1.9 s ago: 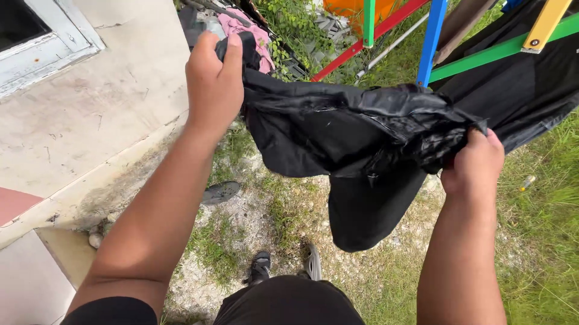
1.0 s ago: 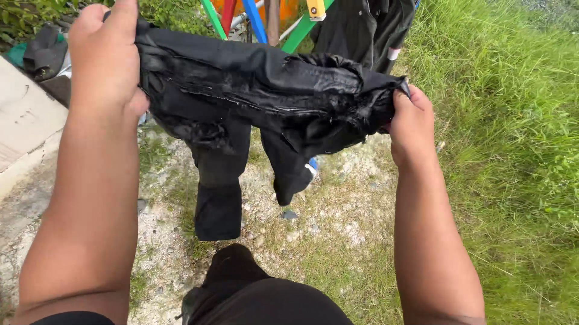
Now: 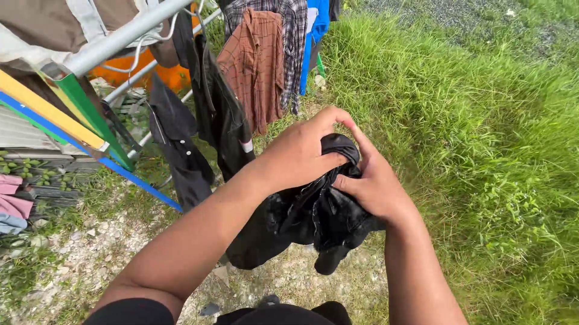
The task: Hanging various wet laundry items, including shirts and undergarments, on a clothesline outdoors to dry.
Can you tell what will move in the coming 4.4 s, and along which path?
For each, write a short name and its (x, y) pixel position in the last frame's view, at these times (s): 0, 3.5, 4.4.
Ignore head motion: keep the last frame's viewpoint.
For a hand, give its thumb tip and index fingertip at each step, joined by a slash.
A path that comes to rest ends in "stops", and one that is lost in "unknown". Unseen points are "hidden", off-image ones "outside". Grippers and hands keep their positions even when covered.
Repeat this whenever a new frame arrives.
black trousers: (317, 208) outside outside
left hand: (340, 157)/(345, 123) outside outside
right hand: (335, 176)/(343, 149) outside outside

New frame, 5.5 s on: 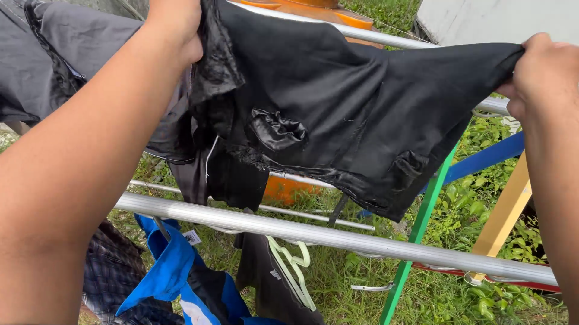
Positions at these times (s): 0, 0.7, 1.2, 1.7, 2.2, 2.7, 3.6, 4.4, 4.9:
black trousers: (344, 113) (342, 126) (364, 142) (325, 125) (325, 125) hidden hidden hidden hidden
left hand: outside (259, 52)/(251, 50) (215, 23)/(211, 35) (183, 55)/(176, 67) outside outside outside outside outside
right hand: (527, 40)/(513, 44) (488, 95)/(486, 123) (555, 81)/(535, 90) unknown

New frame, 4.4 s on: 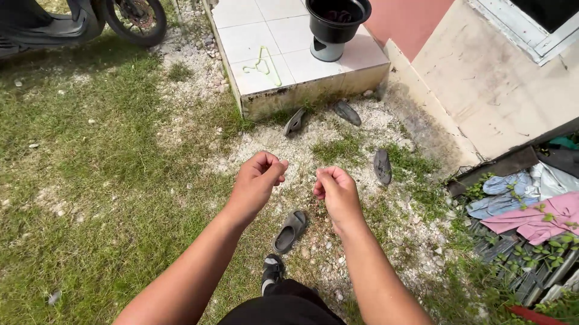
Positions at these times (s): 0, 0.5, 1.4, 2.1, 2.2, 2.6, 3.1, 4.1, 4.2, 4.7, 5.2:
green and grey underwear: hidden hidden (321, 33) (321, 33) (321, 33) (312, 57) outside (346, 19) (348, 20) (347, 9) (347, 12)
navy blue underwear: hidden hidden hidden (333, 57) (333, 57) (333, 57) (348, 10) (339, 27) (345, 28) hidden hidden
black underwear: hidden hidden hidden (334, 33) (334, 33) (334, 33) (334, 33) (340, 34) (330, 44) (347, 18) (345, 20)
left hand: (285, 166)/(279, 174) (301, 65)/(297, 74) outside (333, 10)/(330, 15) (327, 24)/(323, 27) (317, 64)/(313, 67) (327, 3)/outside (337, 29)/(339, 25) (338, 42)/(341, 39) (342, 7)/(343, 5) (329, 31)/(325, 26)
right hand: (319, 175)/(317, 183) (335, 80)/(332, 86) (385, 11)/(383, 16) (367, 3)/(364, 6) (356, 10)/(354, 14) (334, 53)/(334, 55) (354, 2)/outside (356, 23)/(353, 21) (356, 24)/(356, 22) (349, 10)/(355, 9) (350, 9)/(351, 15)

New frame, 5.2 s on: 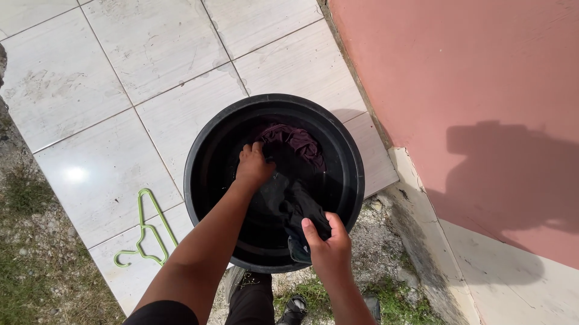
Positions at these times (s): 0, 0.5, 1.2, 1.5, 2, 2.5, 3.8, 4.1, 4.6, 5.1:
green and grey underwear: (299, 250) (328, 271) outside outside outside outside hidden hidden hidden outside
navy blue underwear: hidden hidden (398, 267) outside outside outside outside outside outside outside
maroon underwear: (291, 142) (307, 169) (469, 287) outside outside hidden outside outside outside outside
black underwear: (300, 209) (317, 215) outside outside outside hidden hidden hidden hidden hidden
left hand: (272, 168)/(262, 146) (308, 191)/(304, 183) (396, 237)/(371, 201) outside outside outside outside outside outside outside
right hand: (309, 219)/(315, 214) (299, 216)/(327, 182) outside outside outside outside outside outside outside outside

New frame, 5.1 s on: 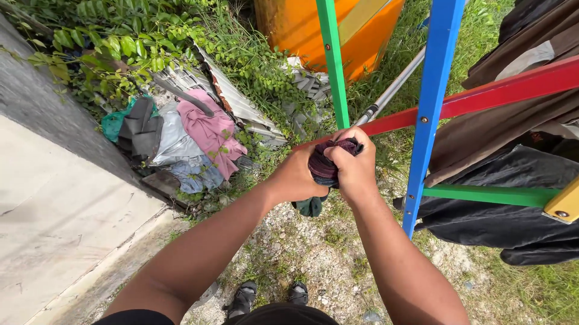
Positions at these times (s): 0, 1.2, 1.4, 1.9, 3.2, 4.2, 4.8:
green and grey underwear: (309, 204) (345, 189) (340, 199) hidden (295, 91) (374, 84) outside
navy blue underwear: (324, 178) (345, 149) (355, 158) (324, 159) (258, 66) (263, 35) outside
maroon underwear: (326, 158) (320, 142) (327, 148) (312, 149) hidden hidden hidden
black underwear: hidden (334, 132) (347, 140) hidden hidden hidden hidden
left hand: (325, 187)/(326, 145) (354, 192)/(355, 157) (348, 195)/(351, 163) (330, 169)/(313, 153) (250, 73)/(269, 73) (255, 32)/(257, 32) outside
right hand: (331, 150)/(341, 148) (382, 172)/(314, 169) (373, 196)/(325, 186) (302, 192)/(308, 183) (318, 66)/(304, 65) (391, 47)/(396, 54) outside

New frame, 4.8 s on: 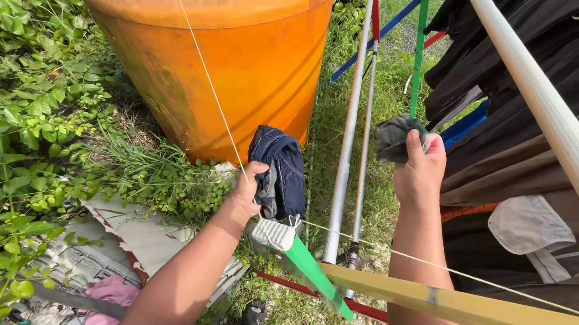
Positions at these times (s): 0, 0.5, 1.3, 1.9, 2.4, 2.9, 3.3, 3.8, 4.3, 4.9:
green and grey underwear: (398, 138) (317, 148) (313, 144) (468, 205) (338, 25) (372, 102) (359, 108) (354, 124) stops
navy blue underwear: (279, 172) (284, 139) (265, 158) (237, 164) (279, 157) (300, 122) (296, 139) (314, 133) (338, 126) (422, 92)
maroon underwear: hidden hidden hidden hidden (303, 161) (314, 156) (321, 151) (314, 130) (307, 108) (284, 130)
black underwear: hidden hidden hidden hidden hidden hidden hidden hidden (360, 145) (292, 115)
left hand: (263, 168)/(281, 166) (273, 130)/(293, 130) (256, 152)/(275, 146) (226, 159)/(239, 162) (265, 146)/(289, 137) (288, 108)/(306, 112) (284, 128)/(302, 129) (298, 112)/(321, 125) (310, 113)/(327, 124) (294, 113)/(296, 118)
right hand: (416, 133)/(418, 144) (368, 127)/(377, 145) (309, 164)/(303, 158) (453, 165)/(467, 172) (392, 113)/(380, 93) (409, 122)/(395, 112) (412, 134)/(399, 125) (377, 136)/(380, 130) (380, 112)/(377, 110) (442, 91)/(452, 84)

